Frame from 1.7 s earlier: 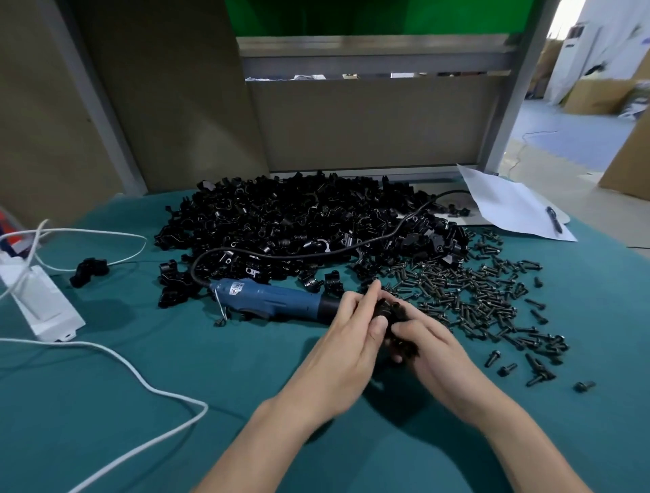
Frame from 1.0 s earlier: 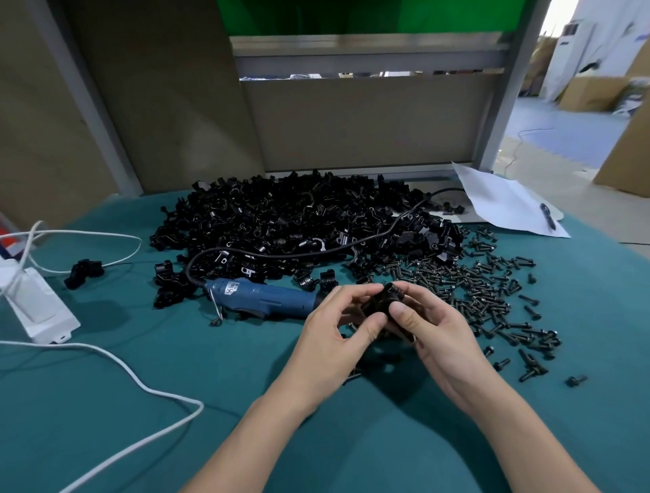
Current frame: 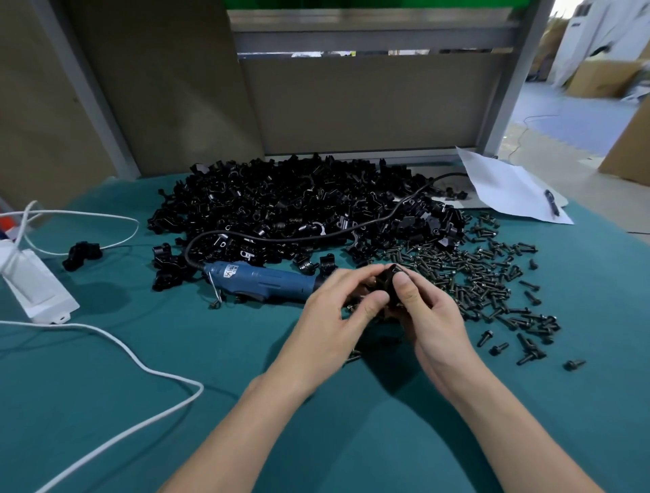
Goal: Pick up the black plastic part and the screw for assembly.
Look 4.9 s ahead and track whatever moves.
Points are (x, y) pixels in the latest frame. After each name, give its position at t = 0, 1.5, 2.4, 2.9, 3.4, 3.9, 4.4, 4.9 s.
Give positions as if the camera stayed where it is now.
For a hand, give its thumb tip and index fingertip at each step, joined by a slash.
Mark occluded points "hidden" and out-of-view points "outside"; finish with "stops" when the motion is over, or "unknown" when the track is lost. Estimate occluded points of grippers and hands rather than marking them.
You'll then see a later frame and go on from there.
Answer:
black plastic clamp assembly: (389, 285) (370, 321) stops
dark metal screw: (351, 359) (352, 306) (353, 306) (350, 308) (350, 305) (354, 304) (355, 304) hidden
left hand: (384, 291)/(385, 264) (346, 307)/(349, 309) (349, 304)/(342, 302) (341, 309)/(344, 313) (345, 310)/(348, 303) (341, 308)/(348, 315) (348, 307)/(351, 306) (344, 296)/(349, 324)
right hand: (400, 268)/(380, 262) (355, 319)/(344, 304) (354, 320)/(344, 305) (353, 323)/(345, 308) (359, 317)/(347, 303) (355, 321)/(345, 303) stops

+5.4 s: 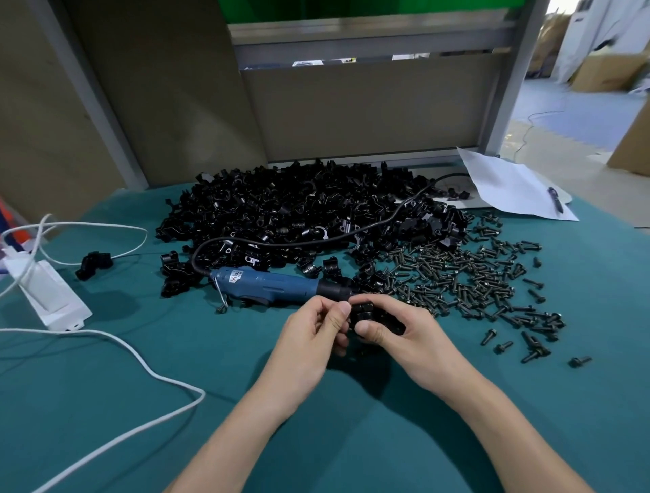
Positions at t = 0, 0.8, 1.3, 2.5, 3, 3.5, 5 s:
black plastic clamp assembly: (375, 319) (462, 276) (449, 276) (382, 308) (381, 306) (381, 306) (387, 314)
dark metal screw: hidden (373, 345) (373, 342) (365, 311) (367, 316) (363, 319) hidden
left hand: (346, 304)/(350, 320) (374, 333)/(369, 330) (376, 341)/(373, 325) (363, 310)/(372, 303) (367, 307)/(362, 317) (374, 314)/(367, 303) (373, 319)/(369, 329)
right hand: (356, 322)/(346, 301) (474, 253)/(446, 250) (459, 256)/(435, 257) (381, 291)/(362, 292) (377, 290)/(365, 283) (381, 292)/(367, 283) (377, 299)/(366, 287)

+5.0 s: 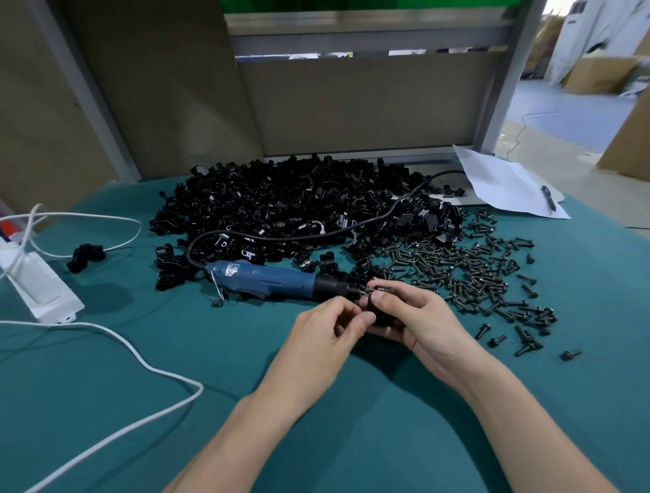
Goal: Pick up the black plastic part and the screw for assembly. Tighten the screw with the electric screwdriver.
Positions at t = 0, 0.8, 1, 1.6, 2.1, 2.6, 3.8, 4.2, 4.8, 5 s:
black plastic clamp assembly: (384, 308) (382, 303) (382, 305) (384, 305) (382, 305) (382, 306) (423, 290) (416, 289) stops
blue electric screwdriver: (277, 282) (277, 282) (277, 282) (277, 282) (277, 282) (277, 282) (287, 272) stops
left hand: (371, 313)/(366, 323) (372, 316)/(363, 311) (369, 314)/(361, 327) (369, 312)/(363, 314) (367, 312)/(364, 313) (367, 317)/(364, 316) (287, 242)/(289, 250) stops
right hand: (375, 293)/(364, 281) (376, 287)/(366, 275) (369, 289)/(364, 278) (369, 293)/(362, 279) (371, 292)/(363, 279) (371, 294)/(362, 281) (399, 280)/(399, 270) (392, 284)/(393, 272) (386, 291)/(389, 276) (385, 293)/(387, 276)

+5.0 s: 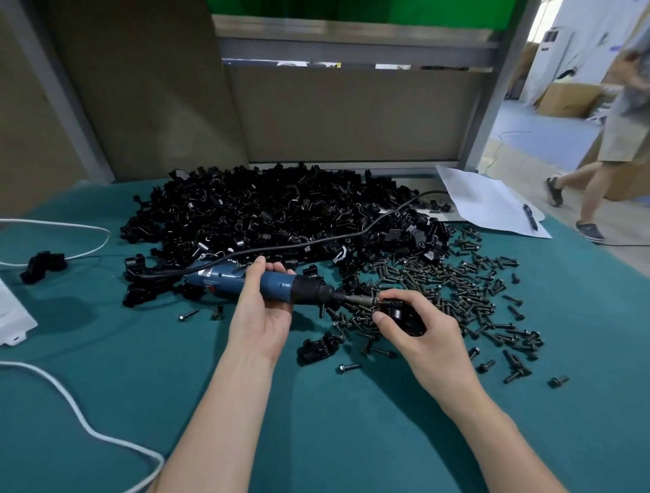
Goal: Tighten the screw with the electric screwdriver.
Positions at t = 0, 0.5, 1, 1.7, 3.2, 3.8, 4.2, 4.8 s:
black plastic clamp assembly: (402, 315) (402, 316) (403, 315) (401, 316) (388, 323) (417, 300) (410, 304) (374, 291)
blue electric screwdriver: (268, 285) (267, 285) (268, 286) (268, 287) (260, 286) (271, 281) (281, 282) (282, 280)
left hand: (269, 256)/(270, 263) (270, 257)/(268, 263) (269, 259)/(271, 267) (271, 259)/(271, 267) (246, 250)/(261, 263) (276, 274)/(269, 260) (292, 266)/(296, 260) (253, 246)/(297, 251)
right hand: (374, 316)/(376, 298) (376, 319)/(373, 297) (376, 317)/(374, 296) (376, 318)/(373, 293) (361, 333)/(361, 302) (405, 292)/(400, 276) (385, 290)/(389, 273) (263, 250)/(274, 259)

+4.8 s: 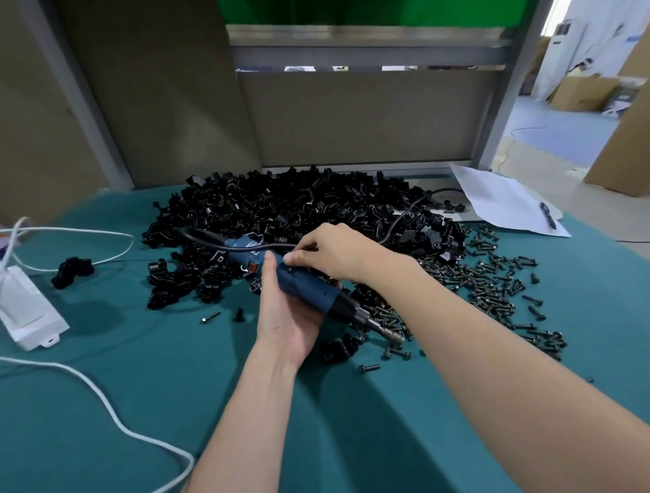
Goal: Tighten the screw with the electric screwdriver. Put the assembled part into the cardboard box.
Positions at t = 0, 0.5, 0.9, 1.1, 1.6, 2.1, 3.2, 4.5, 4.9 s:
black plastic clamp assembly: (392, 292) (366, 283) (425, 317) (422, 325) (417, 322) (418, 320) (419, 323) outside hidden
blue electric screwdriver: (302, 283) (299, 282) (290, 289) (295, 288) (296, 290) (294, 291) (286, 288) (291, 294) (291, 294)
left hand: (272, 249)/(315, 254) (273, 250)/(304, 258) (289, 256)/(290, 262) (297, 256)/(293, 263) (295, 257)/(292, 265) (295, 259)/(294, 269) (254, 267)/(277, 267) outside (572, 424)/(572, 391)
right hand: (281, 253)/(292, 262) (339, 263)/(343, 267) (415, 302)/(404, 292) (416, 309)/(402, 299) (406, 306)/(398, 294) (407, 303)/(397, 292) (416, 300)/(400, 295) outside (632, 400)/(601, 367)

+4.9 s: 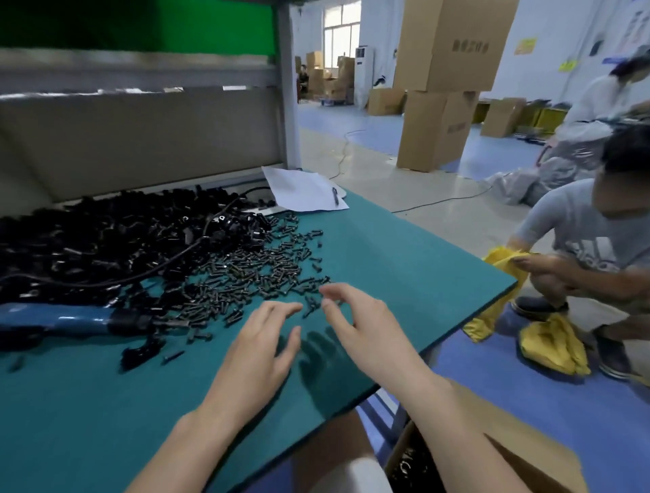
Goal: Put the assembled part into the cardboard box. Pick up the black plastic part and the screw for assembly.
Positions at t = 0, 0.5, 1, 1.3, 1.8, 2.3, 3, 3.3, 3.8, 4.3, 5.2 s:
black plastic clamp half: hidden hidden (225, 294) (220, 281) (172, 285) (218, 266) (223, 264) (214, 267) (162, 286) (163, 299) (171, 295)
black plastic clamp half: hidden hidden hidden hidden hidden hidden (96, 270) (83, 255) (149, 305) (139, 303) (160, 300)
left hand: (301, 328)/(305, 307) (165, 324)/(158, 308) (178, 270)/(171, 261) (180, 269)/(190, 261) (174, 300)/(160, 274) (177, 297)/(188, 282) (100, 272)/(98, 266) (71, 240)/(84, 241) (142, 299)/(146, 298) (137, 313)/(142, 284) (164, 309)/(154, 284)
right hand: (324, 297)/(316, 285) (199, 298)/(216, 275) (210, 284)/(213, 288) (207, 273)/(206, 268) (177, 293)/(174, 281) (220, 251)/(204, 255) (223, 250)/(208, 256) (213, 254)/(195, 261) (170, 278)/(156, 285) (164, 285)/(152, 289) (165, 286)/(156, 279)

